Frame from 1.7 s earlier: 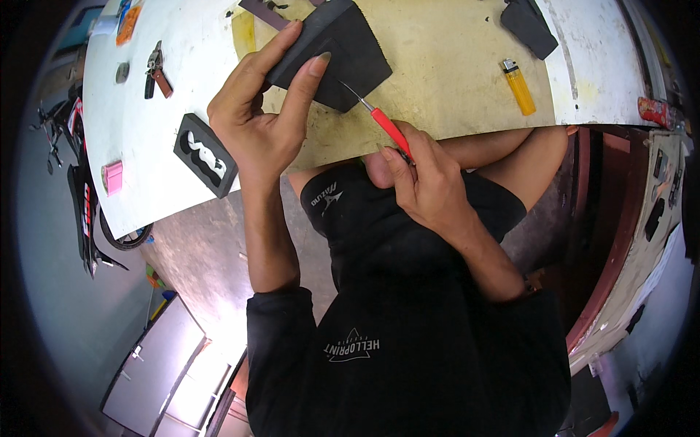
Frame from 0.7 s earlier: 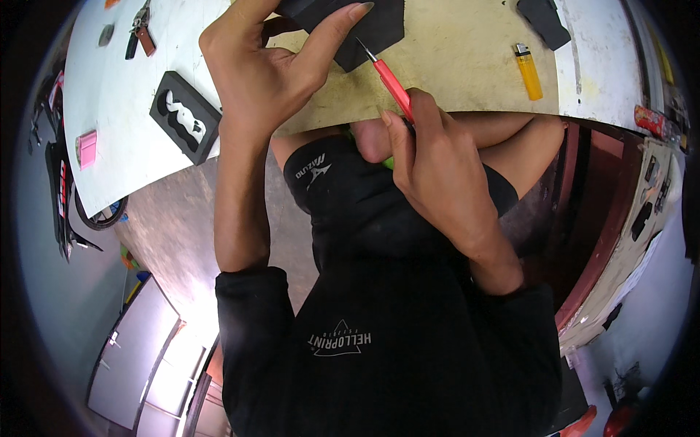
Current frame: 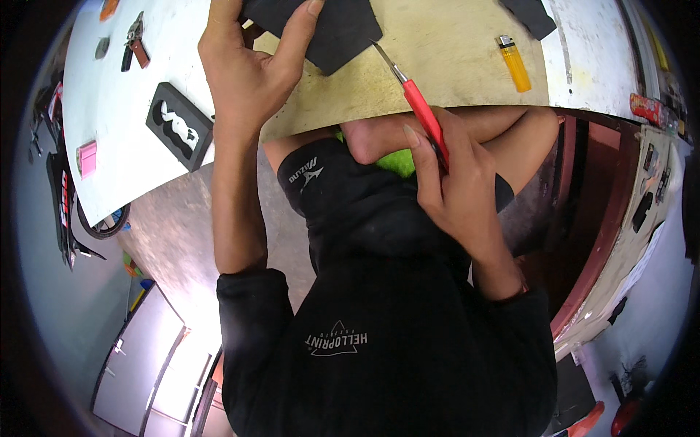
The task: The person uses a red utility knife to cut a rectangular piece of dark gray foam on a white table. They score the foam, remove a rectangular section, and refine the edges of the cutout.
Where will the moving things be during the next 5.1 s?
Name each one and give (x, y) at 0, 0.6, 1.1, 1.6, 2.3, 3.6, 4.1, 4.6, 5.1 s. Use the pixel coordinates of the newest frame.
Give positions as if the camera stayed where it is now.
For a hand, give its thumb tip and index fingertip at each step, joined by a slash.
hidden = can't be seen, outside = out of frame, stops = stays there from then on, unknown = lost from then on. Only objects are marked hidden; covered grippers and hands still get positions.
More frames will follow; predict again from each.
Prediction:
dark gray foam block: (326, 22) (311, 20) (328, 75) (345, 77) (352, 77) (354, 80) (354, 75) (349, 79) (325, 56)
red utility knife: (422, 111) (406, 80) (452, 90) (406, 102) (391, 80) (379, 72) (385, 73) (392, 81) (378, 117)
left hand: (314, 8)/outside (305, 5)/outside (316, 112)/(260, 73) (354, 118)/(334, 73) (357, 120)/(339, 76) (365, 118)/(343, 81) (366, 112)/(344, 74) (362, 121)/(335, 77) (334, 95)/(308, 47)
right hand: (412, 139)/(422, 111) (395, 101)/(407, 64) (454, 117)/(455, 73) (415, 128)/(396, 78) (422, 130)/(389, 80) (417, 107)/(376, 70) (414, 90)/(381, 57) (420, 107)/(381, 69) (395, 158)/(364, 106)

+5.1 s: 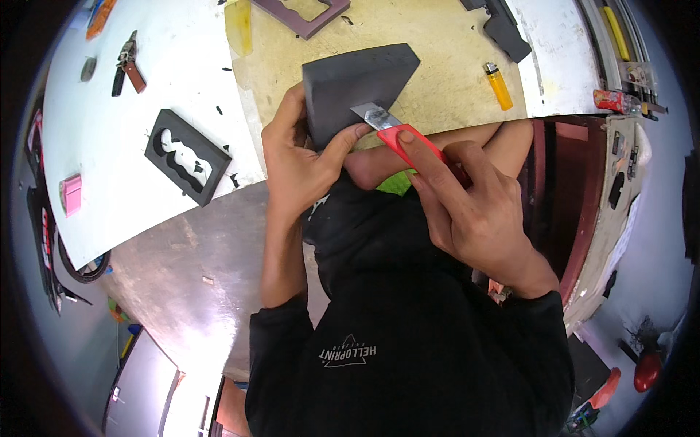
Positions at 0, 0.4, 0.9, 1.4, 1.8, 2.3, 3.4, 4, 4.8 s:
dark gray foam block: (353, 90) (343, 92) (341, 104) (348, 103) (348, 103) (349, 102) (349, 92) (361, 115) (357, 144)
red utility knife: (410, 145) (414, 146) (421, 149) (425, 155) (424, 159) (420, 163) (469, 113) (449, 99) (453, 91)
left hand: (361, 126)/(336, 80) (354, 129)/(338, 89) (358, 149)/(333, 103) (372, 142)/(351, 104) (371, 141)/(348, 104) (369, 136)/(347, 106) (374, 116)/(354, 85) (395, 123)/(371, 103) (343, 159)/(338, 126)
right hand: (422, 179)/(405, 136) (425, 179)/(407, 137) (429, 175)/(409, 139) (425, 183)/(417, 140) (420, 183)/(412, 143) (419, 185)/(410, 148) (422, 157)/(444, 117) (406, 128)/(418, 119) (398, 134)/(403, 120)

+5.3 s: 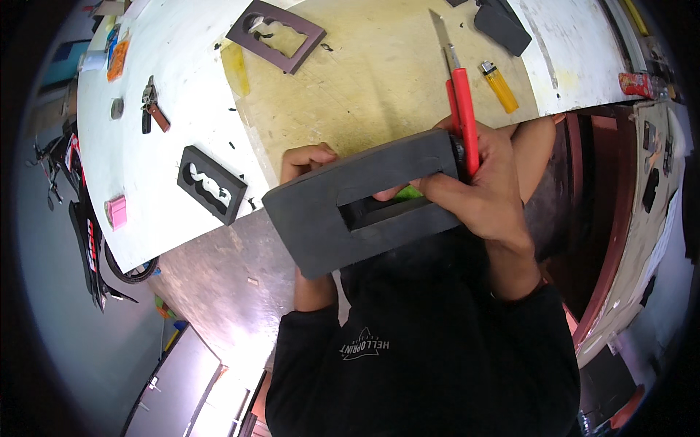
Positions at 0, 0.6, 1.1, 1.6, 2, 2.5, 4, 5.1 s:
dark gray foam block: (366, 202) (405, 190) (386, 159) (387, 153) (340, 111) (359, 118) (369, 110) (367, 106)
red utility knife: (464, 113) (521, 117) (471, 110) (478, 104) (492, 109) (486, 133) (438, 152) (418, 199)
small dark foam strip: (326, 164) (278, 156) (264, 135) stops
left hand: (325, 164)/(318, 153) (267, 145)/(256, 138) (343, 155)/(348, 140) (341, 161)/(351, 139) (316, 122)/(291, 102) (360, 170)/(304, 131) (386, 174)/(355, 146) (350, 157)/(361, 158)
right hand: (413, 176)/(425, 153) (471, 172)/(475, 146) (422, 153)/(435, 131) (445, 131)/(436, 123) (487, 112)/(485, 91) (487, 145)/(485, 110) (441, 191)/(450, 173) (446, 274)/(427, 177)

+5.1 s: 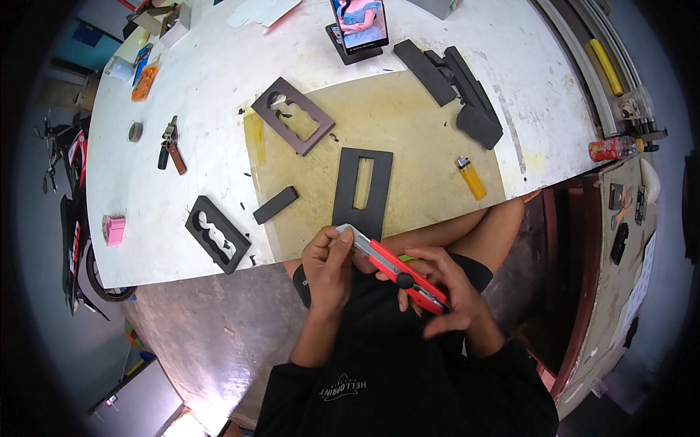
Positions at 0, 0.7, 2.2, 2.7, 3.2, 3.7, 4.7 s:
dark gray foam block: (362, 192) (362, 192) (376, 187) (377, 192) (377, 189) (357, 198) (369, 194)
red utility knife: (396, 271) (424, 280) (383, 234) (376, 240) (374, 236) (417, 240) (411, 213)
left hand: (344, 233)/(352, 235) (367, 259)/(371, 236) (372, 243)/(355, 191) (385, 251)/(361, 197) (385, 245)/(362, 196) (366, 226)/(341, 179) (375, 250)/(351, 196)
right hand: (416, 329)/(404, 254) (399, 283)/(399, 255) (367, 210)/(375, 187) (363, 214)/(372, 189) (362, 214)/(366, 186) (397, 232)/(409, 206) (389, 196)/(396, 172)

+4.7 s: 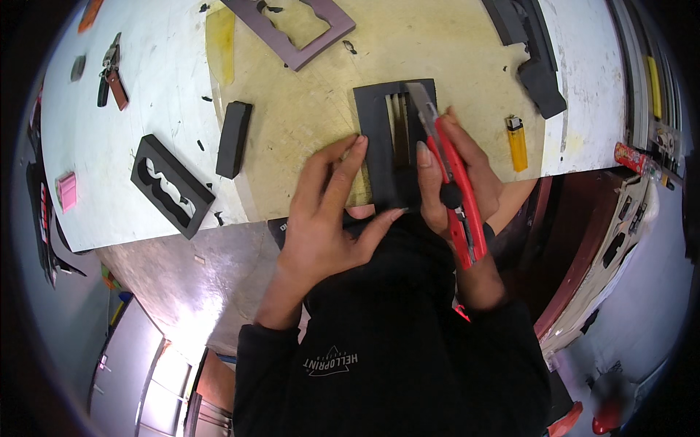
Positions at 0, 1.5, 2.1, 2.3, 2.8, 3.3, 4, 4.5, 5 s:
dark gray foam block: (396, 144) (404, 132) stops
red utility knife: (452, 184) (406, 198) (433, 190) (429, 191) (427, 192) (425, 197) stops
left hand: (386, 215)/(366, 140) (382, 176)/(365, 103) (399, 208)/(367, 103) (402, 204)/(368, 103) (401, 202)/(369, 100) (390, 202)/(370, 101) (385, 194)/(370, 103) (397, 206)/(372, 100) (400, 205)/(372, 99)
right hand: (423, 151)/(443, 121) (384, 161)/(393, 130) (402, 159)/(404, 132) (398, 162)/(399, 135) (397, 162)/(400, 133) (395, 163)/(400, 131) (391, 158)/(402, 127) (398, 160)/(398, 131) (402, 160)/(398, 132)

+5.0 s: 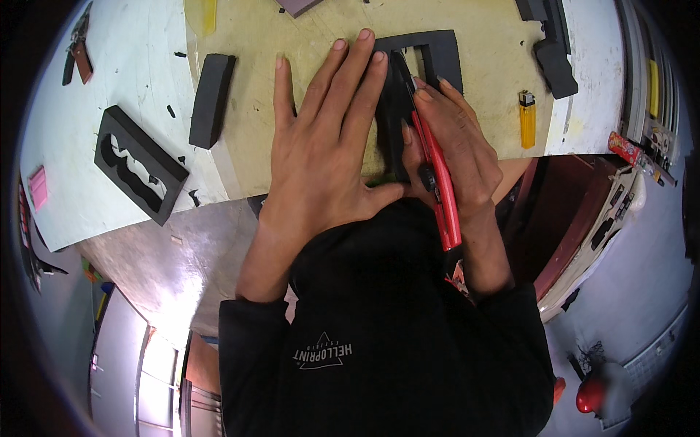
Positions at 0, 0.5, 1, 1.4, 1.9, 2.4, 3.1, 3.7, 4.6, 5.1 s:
red utility knife: (435, 166) (438, 166) (441, 181) (444, 199) (447, 213) (453, 227) (460, 209) (464, 164) (451, 160) (456, 160)
left hand: (404, 177)/(382, 55) (411, 181)/(383, 60) (392, 165)/(384, 56) (403, 171)/(390, 55) (407, 178)/(390, 56) (403, 178)/(389, 54) (364, 175)/(386, 80) (405, 172)/(398, 74) (402, 172)/(408, 63) (401, 171)/(410, 61)
right hand: (411, 127)/(414, 94) (412, 130)/(415, 100) (418, 149)/(421, 118) (422, 162)/(423, 136) (429, 177)/(426, 152) (437, 186)/(434, 161) (431, 195)/(455, 159) (434, 112)/(462, 79) (427, 112)/(439, 80) (433, 120)/(441, 85)

